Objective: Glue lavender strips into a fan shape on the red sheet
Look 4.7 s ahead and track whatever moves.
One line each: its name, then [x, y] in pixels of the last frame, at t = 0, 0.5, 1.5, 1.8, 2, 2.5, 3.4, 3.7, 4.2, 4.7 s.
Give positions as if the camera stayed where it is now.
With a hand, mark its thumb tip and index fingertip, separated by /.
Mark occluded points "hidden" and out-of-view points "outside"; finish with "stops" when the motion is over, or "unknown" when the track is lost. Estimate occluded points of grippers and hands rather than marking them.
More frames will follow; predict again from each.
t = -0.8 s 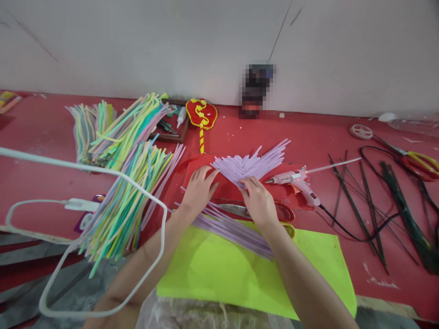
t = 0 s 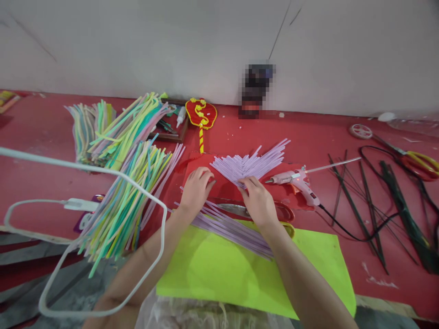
left hand: [213, 181]/[214, 178] [213, 181]/[211, 182] [222, 190]/[224, 174] [224, 192]/[226, 176] [224, 192]/[226, 176] [219, 186]/[217, 172] [217, 185]/[217, 171] [217, 185]/[218, 173] [222, 188]/[221, 171] [230, 198]/[233, 182]
right hand: [243, 187]/[237, 184] [244, 187]/[237, 184] [242, 188]/[237, 183] [242, 187]/[237, 183] [242, 188]/[237, 183] [243, 187]/[236, 183] [241, 186]/[236, 184] [242, 188]/[236, 184] [254, 178]/[248, 176] [299, 188]/[305, 182]

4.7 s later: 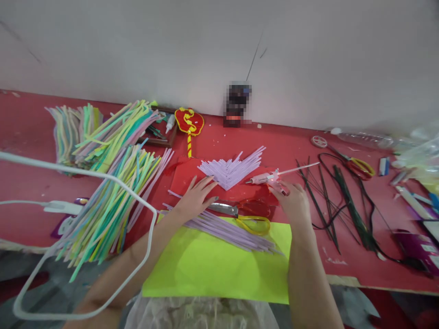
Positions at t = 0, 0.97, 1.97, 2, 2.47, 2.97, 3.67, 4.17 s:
pink hot glue gun: [271, 181] [285, 188] stops
left hand: [215, 197]/[218, 183] [212, 193]/[212, 179] [211, 198]/[214, 183] [211, 198]/[214, 183] [211, 199]/[215, 183] [212, 197]/[214, 184] [211, 186]/[217, 188] [214, 190]/[218, 193]
right hand: [272, 187]/[278, 182] [292, 194]/[290, 183] [226, 199]/[216, 187] [225, 200]/[216, 187] [225, 197]/[218, 188] [222, 198]/[216, 187] [221, 192]/[218, 185] [223, 192]/[220, 196]

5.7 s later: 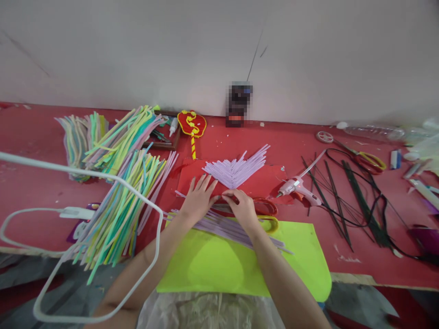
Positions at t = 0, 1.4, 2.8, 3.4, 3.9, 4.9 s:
left hand: [217, 196]/[216, 181] [213, 190]/[212, 176] [208, 192]/[212, 178] [210, 192]/[212, 178] [217, 196]/[217, 181] [218, 198]/[220, 185]
right hand: [224, 196]/[222, 197] [220, 195]/[218, 184] [213, 193]/[215, 180] [215, 192]/[217, 179] [221, 193]/[225, 178] [221, 202]/[226, 187]

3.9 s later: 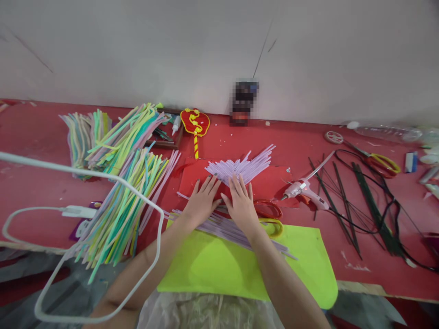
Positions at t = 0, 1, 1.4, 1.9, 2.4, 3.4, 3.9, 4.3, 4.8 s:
right hand: [223, 195]/[228, 179] [224, 204]/[229, 188] unknown

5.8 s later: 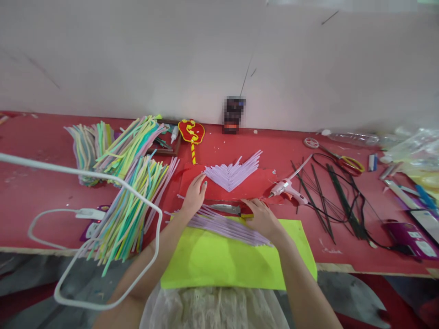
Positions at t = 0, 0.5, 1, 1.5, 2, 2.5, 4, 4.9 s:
large scissors with one yellow and one red handle: [240, 211] [235, 216] [246, 207] [250, 209] [245, 208] [245, 207] [250, 204] [256, 203]
right hand: [251, 217]/[241, 200] [246, 226]/[242, 212] [251, 221]/[254, 204] [256, 226]/[261, 212] [252, 224]/[258, 209] [251, 223]/[257, 208] [255, 217]/[261, 204] [261, 219]/[268, 205]

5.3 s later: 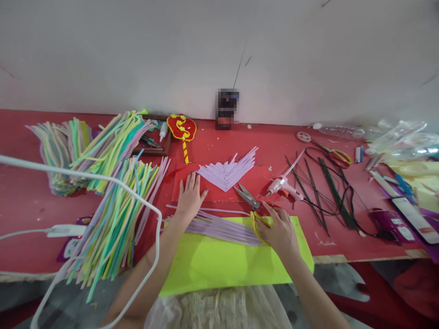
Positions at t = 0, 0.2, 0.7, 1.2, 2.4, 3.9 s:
right hand: [259, 217]/[264, 204] [260, 217]/[265, 204] [253, 211]/[257, 198] [253, 212]/[257, 199] [253, 218]/[256, 203] [250, 222]/[254, 206]

